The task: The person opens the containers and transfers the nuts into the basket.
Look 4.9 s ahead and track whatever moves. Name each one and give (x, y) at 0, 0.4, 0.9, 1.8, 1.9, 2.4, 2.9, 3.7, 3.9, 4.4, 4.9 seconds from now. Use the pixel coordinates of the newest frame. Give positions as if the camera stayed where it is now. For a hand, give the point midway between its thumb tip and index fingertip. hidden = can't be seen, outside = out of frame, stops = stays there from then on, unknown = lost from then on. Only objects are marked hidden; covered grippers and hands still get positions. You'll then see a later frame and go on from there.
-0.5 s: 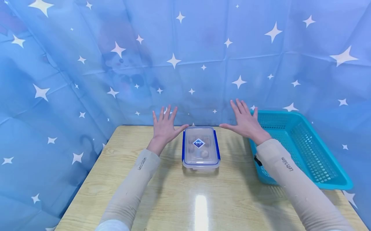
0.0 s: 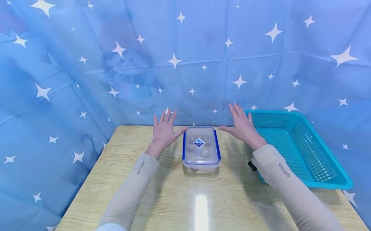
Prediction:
left hand: (186, 119) (188, 126) (192, 137) (194, 151) (194, 152) unknown
right hand: (230, 116) (226, 121) (223, 131) (221, 140) (220, 140) (221, 140) (222, 140) (222, 139) (221, 140) (224, 146) (225, 139)

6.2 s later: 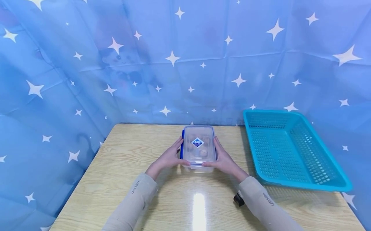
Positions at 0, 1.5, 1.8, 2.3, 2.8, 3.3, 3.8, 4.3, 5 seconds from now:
left hand: (191, 150) (187, 145) (187, 144) (181, 147) (183, 144) (185, 146) stops

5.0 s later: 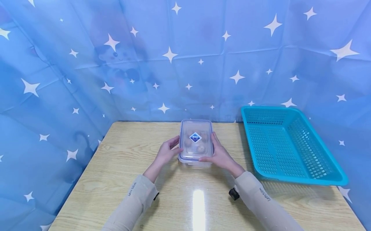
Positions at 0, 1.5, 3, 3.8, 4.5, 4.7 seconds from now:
clear plastic lid with blue rim: (196, 140) (195, 121) (195, 125) (192, 124) (181, 126) (174, 130)
left hand: (185, 142) (181, 127) (179, 126) (178, 129) (168, 134) (161, 137)
right hand: (210, 145) (218, 124) (220, 128) (216, 130) (204, 136) (197, 138)

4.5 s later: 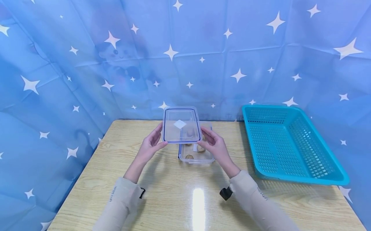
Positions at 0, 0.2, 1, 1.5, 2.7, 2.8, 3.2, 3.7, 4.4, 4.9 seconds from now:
clear plastic lid with blue rim: (181, 125) (175, 129) (156, 143) (153, 150) (151, 147) stops
left hand: (169, 133) (162, 136) (143, 151) (140, 157) (156, 141) (161, 141) (179, 142) (187, 148) (190, 150) (190, 150)
right hand: (205, 135) (198, 137) (176, 150) (170, 156) (169, 145) (174, 143) (188, 141) (193, 146) (192, 157) (191, 158)

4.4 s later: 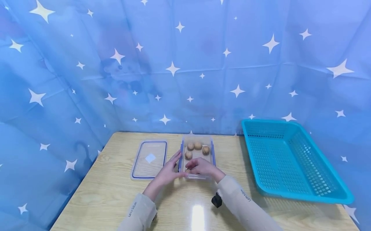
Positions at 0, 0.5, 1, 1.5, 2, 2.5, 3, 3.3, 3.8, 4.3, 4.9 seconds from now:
brown walnut: (188, 171) (186, 171) (189, 159) (197, 143) (213, 127) (225, 122) (249, 119) (257, 121) (261, 131) (256, 144) (255, 148)
right hand: (192, 170) (191, 171) (194, 159) (202, 142) (218, 127) (232, 121) (255, 118) (263, 120) (266, 130) (261, 143) (260, 147)

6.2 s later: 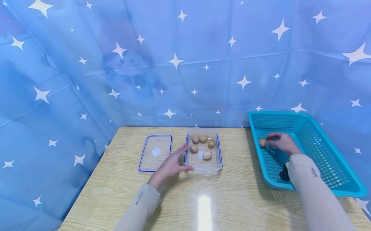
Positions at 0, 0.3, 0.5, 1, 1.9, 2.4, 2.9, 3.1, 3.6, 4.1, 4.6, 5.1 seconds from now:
right hand: (271, 139) (273, 136) (274, 133) (272, 127) (262, 119) (251, 117) (238, 120) (227, 124) (208, 136) (200, 143) (198, 147) (197, 150)

